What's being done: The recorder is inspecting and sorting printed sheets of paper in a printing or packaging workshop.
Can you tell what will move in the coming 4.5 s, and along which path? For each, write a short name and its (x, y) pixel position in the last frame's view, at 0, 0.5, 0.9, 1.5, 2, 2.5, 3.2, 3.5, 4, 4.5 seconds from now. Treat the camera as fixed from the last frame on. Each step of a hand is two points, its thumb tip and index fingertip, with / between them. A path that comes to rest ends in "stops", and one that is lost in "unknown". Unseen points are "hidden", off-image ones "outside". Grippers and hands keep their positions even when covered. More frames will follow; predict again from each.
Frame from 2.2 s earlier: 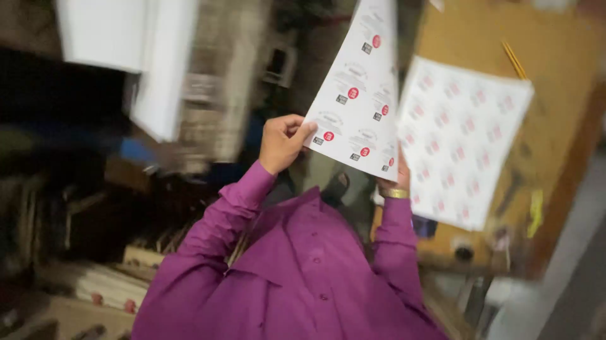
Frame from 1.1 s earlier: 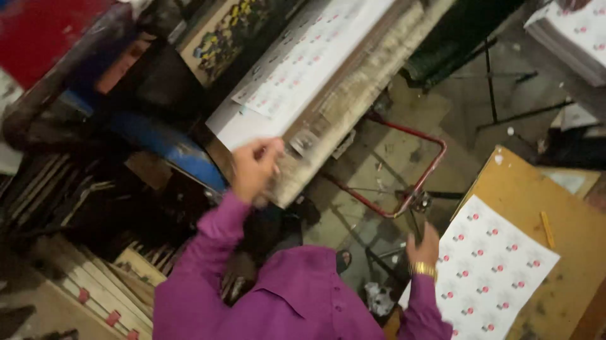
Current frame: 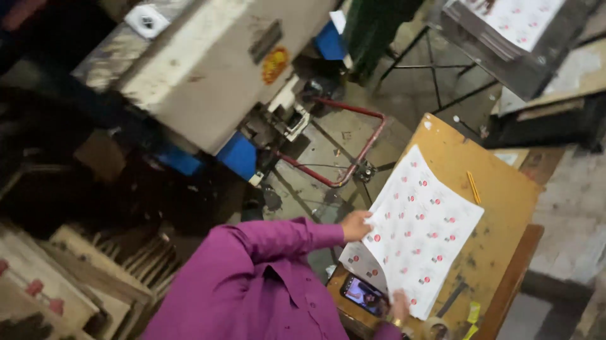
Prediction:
white sheet printed with red logos: (409, 231) (343, 81) (298, 76) hidden hidden hidden (405, 35) hidden hidden hidden
white sheet printed with red logos: hidden (418, 228) (418, 228) (418, 228) (404, 238) (420, 248) (312, 69) (284, 59) hidden hidden
left hand: (373, 230)/(375, 222) (269, 115)/(269, 119) (226, 91)/(221, 91) (371, 255)/(392, 272) (351, 250)/(344, 246) (383, 241)/(377, 246) (253, 88)/(249, 91) (215, 88)/(207, 84) (289, 165)/(288, 168) (351, 249)/(352, 246)
right hand: (392, 289)/(391, 286) (362, 161)/(364, 146) (305, 130)/(315, 119) (328, 240)/(335, 229) (404, 320)/(405, 318) (408, 305)/(425, 306) (331, 127)/(339, 115) (307, 124)/(315, 109) (351, 238)/(379, 233) (362, 237)/(378, 230)

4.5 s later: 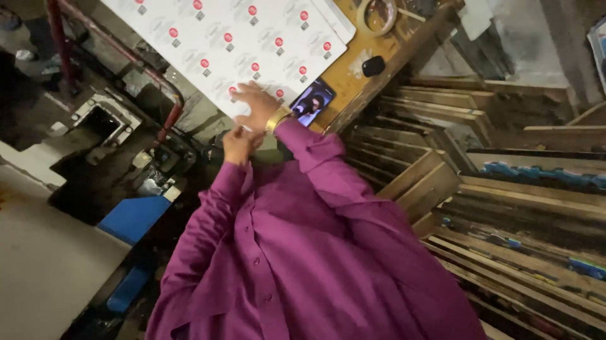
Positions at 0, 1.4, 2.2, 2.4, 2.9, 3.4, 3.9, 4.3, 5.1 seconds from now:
white sheet printed with red logos: (232, 33) (1, 187) hidden hidden hidden outside hidden hidden hidden
white sheet printed with red logos: hidden (233, 47) (233, 47) (246, 54) (249, 61) (43, 132) (22, 183) hidden hidden
white sheet printed with red logos: hidden hidden hidden hidden hidden (229, 35) (229, 35) (229, 35) (263, 61)
left hand: (253, 131)/(252, 124) (74, 235)/(74, 239) (240, 148)/(237, 154) (255, 128)/(247, 132) (237, 116)/(244, 120) (64, 229)/(79, 224) (72, 242)/(74, 245) (18, 310)/(26, 310) (254, 128)/(251, 136)
right hand: (238, 117)/(231, 92) (71, 188)/(49, 181) (287, 141)/(284, 137) (316, 124)/(313, 117) (328, 70)/(334, 51) (145, 124)/(126, 109) (84, 199)/(56, 192) (205, 167)/(198, 164) (331, 105)/(326, 97)

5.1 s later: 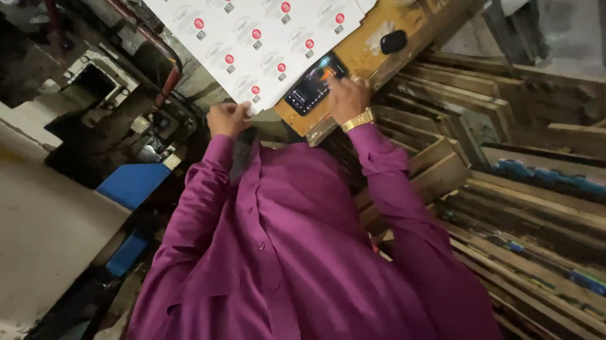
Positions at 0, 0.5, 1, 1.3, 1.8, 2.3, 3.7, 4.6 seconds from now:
white sheet printed with red logos: (256, 28) (150, 58) outside outside hidden hidden hidden hidden
white sheet printed with red logos: hidden outside outside outside outside (241, 19) outside hidden
left hand: (246, 103)/(243, 112) (134, 130)/(147, 119) (44, 184)/(49, 187) (67, 199)/(68, 204) (115, 204)/(118, 196) (244, 97)/(243, 90) (45, 202)/(52, 204) (237, 143)/(236, 134)
right hand: (330, 86)/(325, 76) (282, 58)/(275, 35) (45, 122)/(20, 103) (51, 153)/(24, 147) (233, 110)/(228, 69) (247, 88)/(245, 59) (55, 156)/(25, 145) (236, 108)/(229, 68)

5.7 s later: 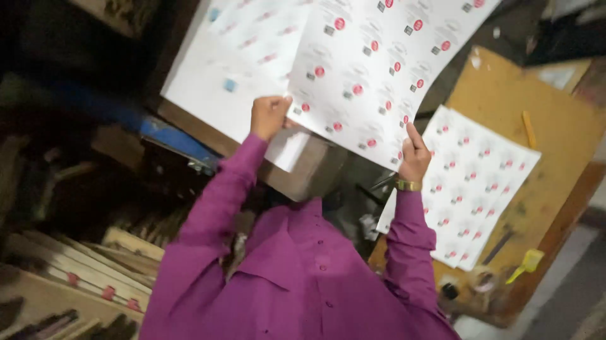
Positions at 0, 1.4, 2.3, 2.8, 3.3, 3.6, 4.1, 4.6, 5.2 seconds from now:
white sheet printed with red logos: (379, 66) hidden (177, 22) hidden hidden hidden hidden hidden hidden
white sheet printed with red logos: (469, 184) (469, 184) (411, 113) (334, 9) (448, 108) (434, 181) (415, 178) (417, 146) (331, 18)
left hand: (291, 98)/(292, 111) (371, 225)/(373, 215) (347, 145)/(350, 149) (250, 42)/(251, 47) (321, 164)/(325, 147) (345, 171)/(345, 176) (368, 180)/(367, 181) (403, 170)/(407, 167) (242, 46)/(238, 49)
right hand: (405, 138)/(408, 123) (380, 206)/(400, 191) (428, 180)/(427, 164) (353, 88)/(361, 73) (471, 184)/(492, 174) (453, 239)/(468, 230) (432, 233)/(446, 228) (403, 205)/(405, 191) (346, 92)/(357, 74)

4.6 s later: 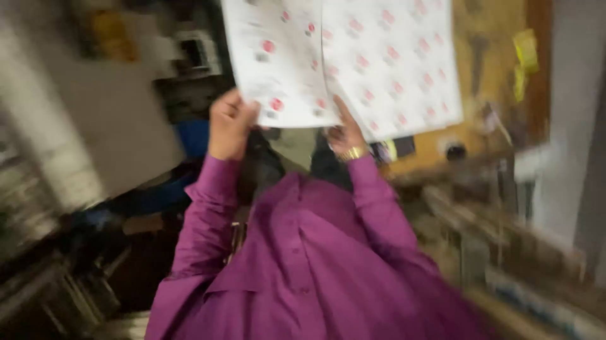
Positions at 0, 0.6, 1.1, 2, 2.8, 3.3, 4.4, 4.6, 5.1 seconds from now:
white sheet printed with red logos: (282, 57) (123, 7) (66, 79) (66, 79) (66, 79) (66, 79) hidden hidden hidden
white sheet printed with red logos: (388, 57) (388, 57) (388, 57) (360, 68) (115, 50) (85, 44) hidden hidden outside
white sheet printed with red logos: hidden hidden hidden hidden (385, 40) (385, 40) (367, 75) (368, 76) (225, 59)
left hand: (253, 101)/(259, 94) (101, 95)/(102, 100) (20, 149)/(19, 139) (329, 121)/(331, 118) (111, 127)/(124, 128) (100, 118)/(97, 121) (331, 135)/(329, 130) (337, 113)/(338, 110) (180, 112)/(188, 113)
right hand: (341, 113)/(334, 98) (188, 63)/(182, 38) (254, 91)/(246, 69) (343, 110)/(354, 90) (242, 75)/(234, 55) (167, 89)/(158, 65) (329, 121)/(343, 96) (388, 110)/(401, 93) (307, 89)/(301, 69)

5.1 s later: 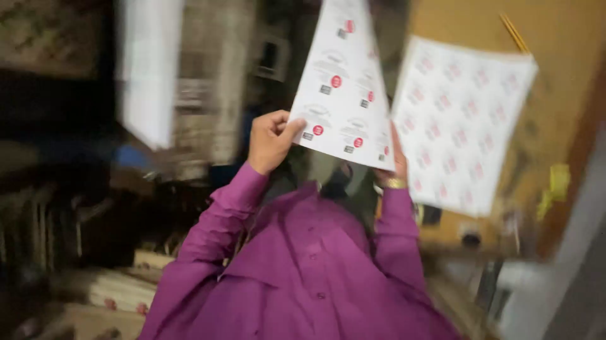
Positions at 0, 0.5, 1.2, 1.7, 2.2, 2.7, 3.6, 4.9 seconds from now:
white sheet printed with red logos: (343, 90) (239, 9) hidden hidden hidden (160, 26) hidden hidden
white sheet printed with red logos: (456, 123) (456, 123) (456, 123) (456, 123) (424, 133) outside outside hidden
white sheet printed with red logos: hidden hidden hidden hidden hidden (432, 138) (432, 138) (393, 113)
left hand: (299, 121)/(302, 123) (183, 60)/(179, 63) (255, 149)/(258, 143) (381, 197)/(378, 190) (387, 159)/(393, 153) (222, 90)/(227, 96) (138, 131)/(150, 132) (349, 150)/(353, 145)
right hand: (389, 141)/(389, 122) (278, 69)/(281, 49) (369, 170)/(397, 151) (380, 177)/(396, 158) (427, 200)/(432, 191) (351, 87)/(350, 67) (358, 141)/(374, 118) (409, 176)/(409, 159)

